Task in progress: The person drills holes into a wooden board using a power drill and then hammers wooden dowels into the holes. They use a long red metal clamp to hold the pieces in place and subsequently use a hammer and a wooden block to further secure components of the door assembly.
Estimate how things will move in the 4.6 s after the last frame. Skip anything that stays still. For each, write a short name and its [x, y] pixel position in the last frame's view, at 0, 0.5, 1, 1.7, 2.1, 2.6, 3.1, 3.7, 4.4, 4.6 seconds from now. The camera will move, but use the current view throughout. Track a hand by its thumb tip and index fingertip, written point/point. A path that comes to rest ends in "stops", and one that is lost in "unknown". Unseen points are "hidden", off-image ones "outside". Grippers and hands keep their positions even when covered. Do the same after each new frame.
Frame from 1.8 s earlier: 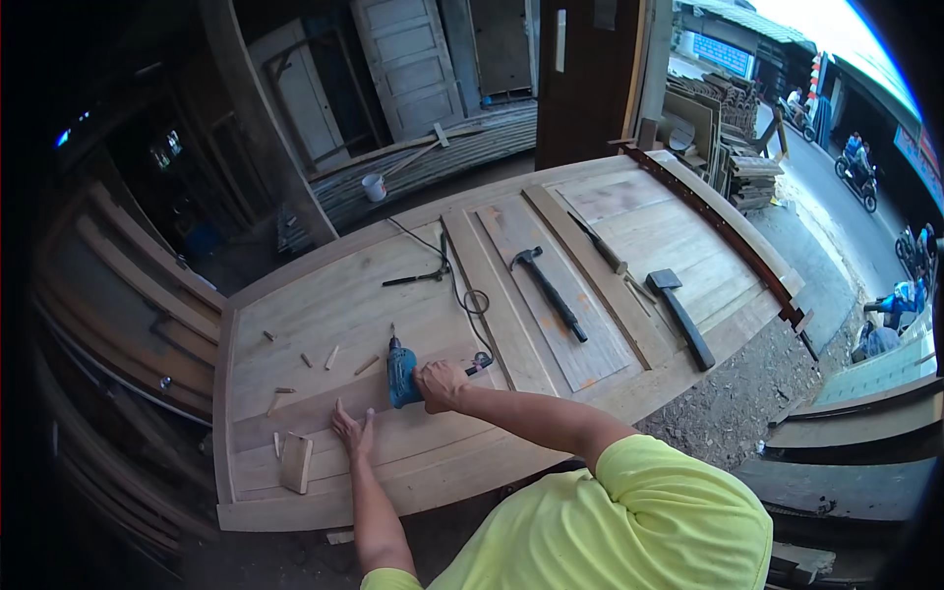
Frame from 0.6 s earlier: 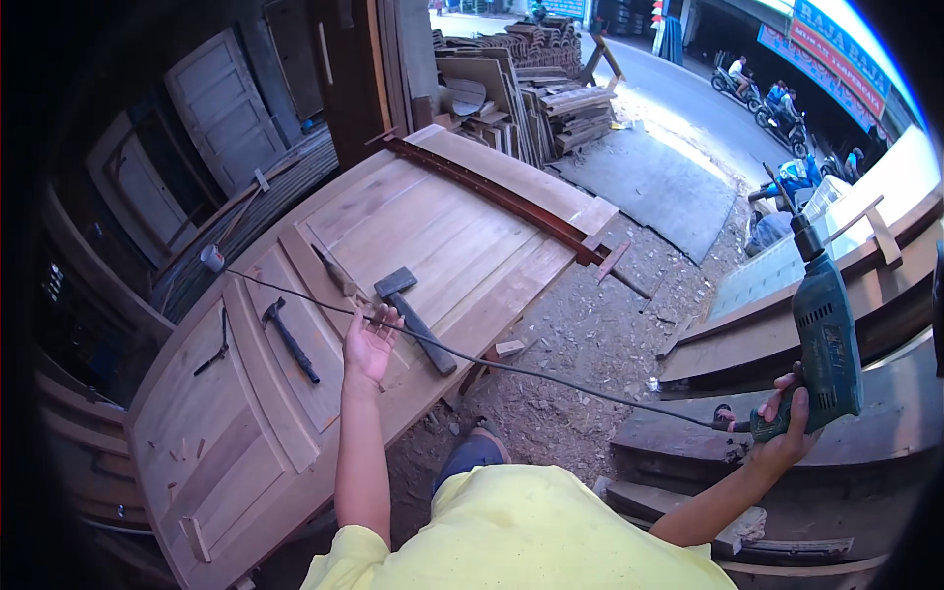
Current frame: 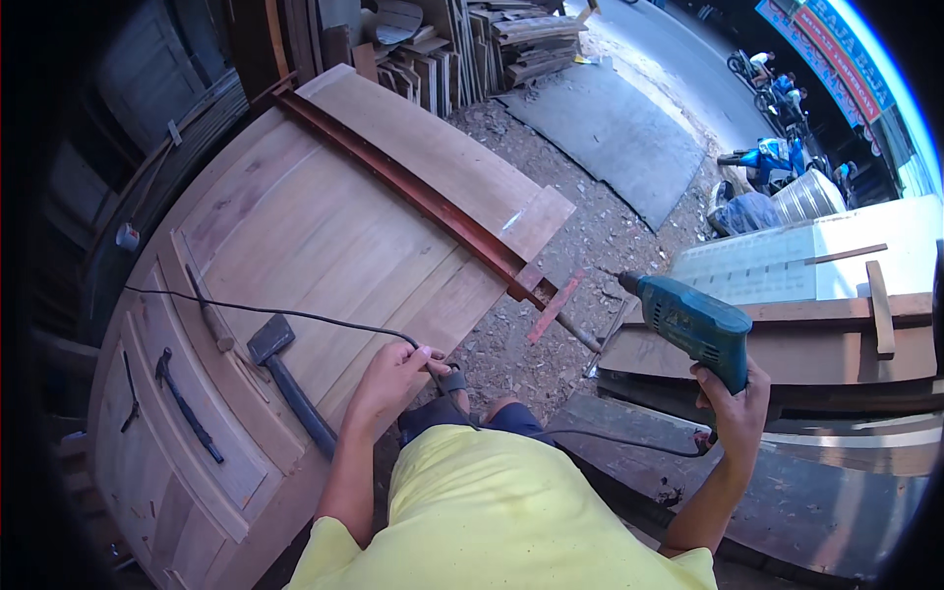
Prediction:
teal corded power drill: [693, 322] [589, 209] [576, 200] [554, 183] [546, 193] [538, 192] stops
left hand: [428, 346]/[441, 358] [385, 305]/[399, 309] [385, 256]/[404, 262] [487, 168]/[473, 144] [570, 158]/[568, 159] [567, 161]/[564, 153] [552, 170]/[557, 164] [550, 171]/[550, 165] stops
right hand: [704, 367]/[705, 358] [618, 230]/[617, 222] [602, 218]/[603, 214] [589, 191]/[575, 175] [587, 202]/[585, 193] [586, 195]/[577, 186] [585, 216]/[576, 206] [582, 207]/[572, 197] [576, 203]/[569, 195] [575, 202]/[570, 195]

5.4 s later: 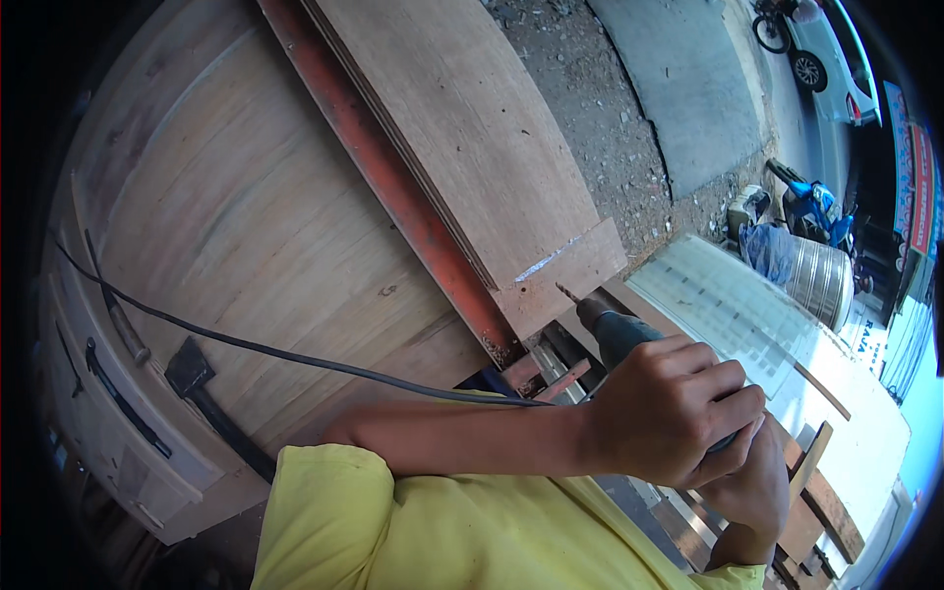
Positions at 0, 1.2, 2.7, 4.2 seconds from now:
teal corded power drill: [642, 354] [663, 307] [656, 303] [669, 323]
left hand: [734, 419]/[733, 401] [755, 344]/[740, 335] [747, 346]/[732, 333] [770, 383]/[759, 371]
right hand: [692, 446]/[706, 406] [697, 397]/[707, 373] [701, 387]/[710, 362] [710, 424]/[732, 375]

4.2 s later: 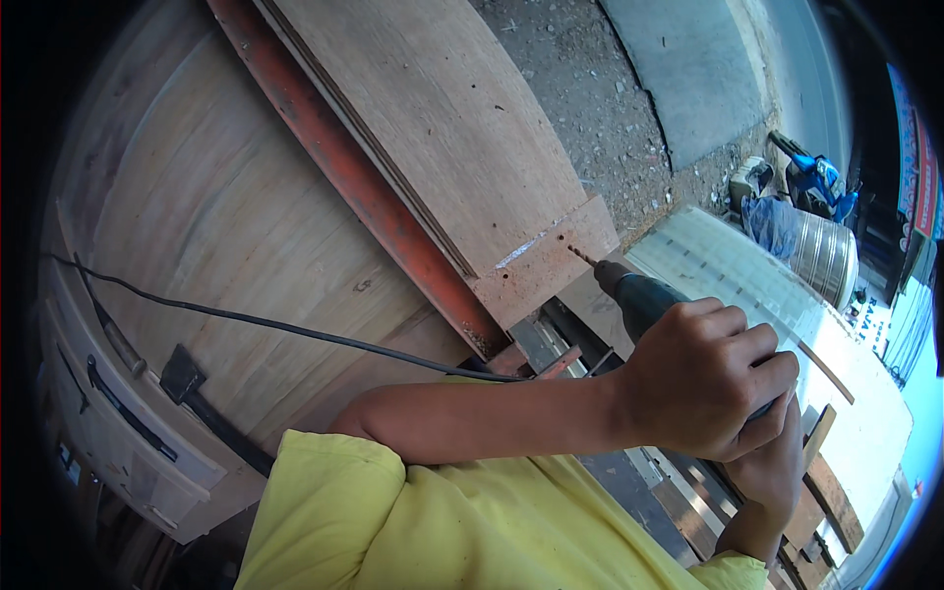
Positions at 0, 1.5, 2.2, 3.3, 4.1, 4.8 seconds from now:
teal corded power drill: [661, 316] [615, 309] [598, 304] [784, 359] [806, 423] [748, 206]
left hand: [769, 390]/[758, 376] [714, 373]/[700, 356] [649, 316]/[645, 300] [536, 413]/[534, 373] [491, 325]/[427, 324] [478, 345]/[413, 342]
right hand: [705, 424]/[729, 372] [676, 398]/[680, 370] [635, 349]/[638, 317] [744, 410]/[759, 360] [745, 452]/[789, 414] [744, 275]/[760, 204]

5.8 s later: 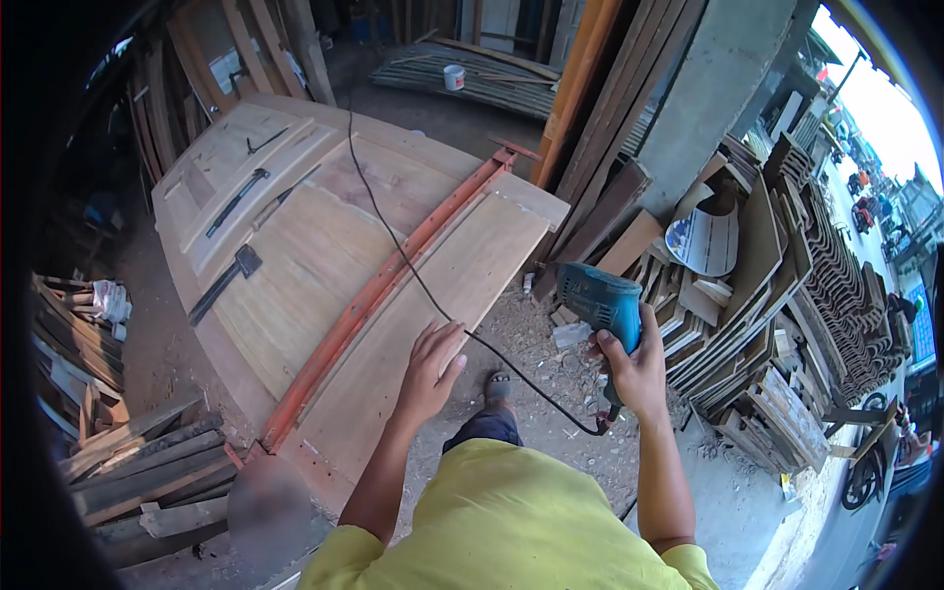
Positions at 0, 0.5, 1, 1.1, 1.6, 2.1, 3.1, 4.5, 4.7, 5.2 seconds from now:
teal corded power drill: [600, 302] [544, 139] [533, 127] [534, 119] [525, 129] [525, 132] [525, 138] [551, 124] [577, 138] [582, 147]
left hand: [465, 355]/[463, 323] [546, 124]/[558, 124] [528, 110]/[541, 117] [526, 101]/[540, 103] [512, 102]/[520, 125] [507, 109]/[511, 135] [518, 120]/[529, 129] [557, 115]/[538, 115] [585, 127]/[552, 115] [591, 139]/[554, 127]
right hand: [602, 332]/[619, 306] [551, 152]/[555, 143] [539, 136]/[542, 122] [542, 134]/[544, 109] [536, 132]/[530, 117] [533, 135]/[529, 122] [539, 139]/[520, 121] [571, 132]/[539, 116] [604, 141]/[569, 127] [608, 147]/[571, 137]

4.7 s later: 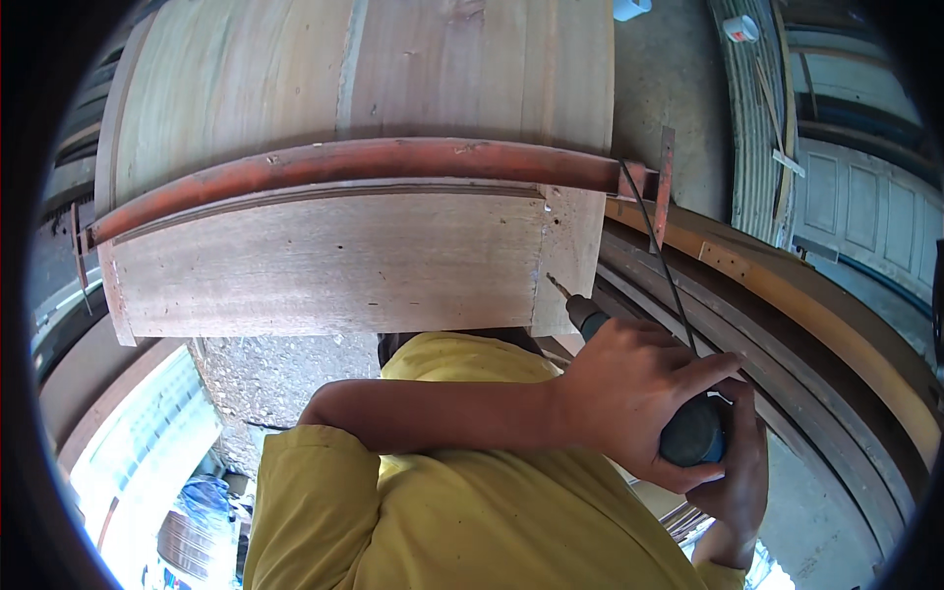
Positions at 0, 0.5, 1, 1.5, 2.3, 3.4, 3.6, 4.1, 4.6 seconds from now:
teal corded power drill: [679, 413] [656, 410] [650, 404] [637, 376] [691, 385] [661, 355] [659, 342] [630, 304] [748, 383]
left hand: [693, 454]/[733, 353] [675, 444]/[707, 348] [672, 442]/[700, 339] [665, 415]/[678, 319] [705, 425]/[723, 337] [692, 406]/[708, 301] [693, 396]/[702, 296] [654, 342]/[655, 264] [738, 399]/[772, 302]
right hand: [679, 450]/[710, 378] [674, 440]/[688, 378] [650, 440]/[680, 379] [645, 414]/[662, 359] [691, 419]/[715, 367] [662, 413]/[696, 351] [656, 412]/[694, 344] [649, 352]/[653, 295] [721, 438]/[760, 321]

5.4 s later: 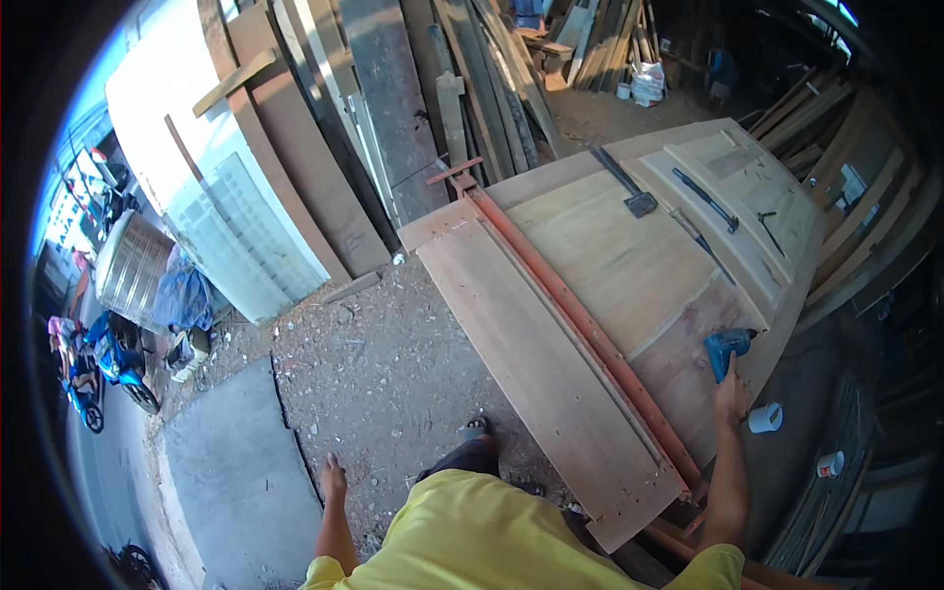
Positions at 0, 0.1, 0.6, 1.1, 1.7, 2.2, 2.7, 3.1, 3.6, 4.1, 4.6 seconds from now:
left hand: [334, 453]/[338, 460] [332, 485]/[338, 498] [338, 414]/[336, 418] [337, 321]/[344, 326] [331, 288]/[333, 298] [336, 211]/[337, 220] [390, 174]/[392, 184] [408, 165]/[408, 172] [490, 150]/[489, 155] [552, 167]/[553, 171] [611, 150]/[615, 154]
right hand: [719, 384]/[737, 350] [717, 386]/[735, 352] [608, 333]/[616, 337] [465, 250]/[469, 248] [404, 186]/[409, 189] [459, 162]/[459, 171] [492, 179]/[492, 185] [499, 176]/[499, 181] [500, 182]/[504, 186] [628, 183]/[651, 192] [641, 214]/[667, 229]

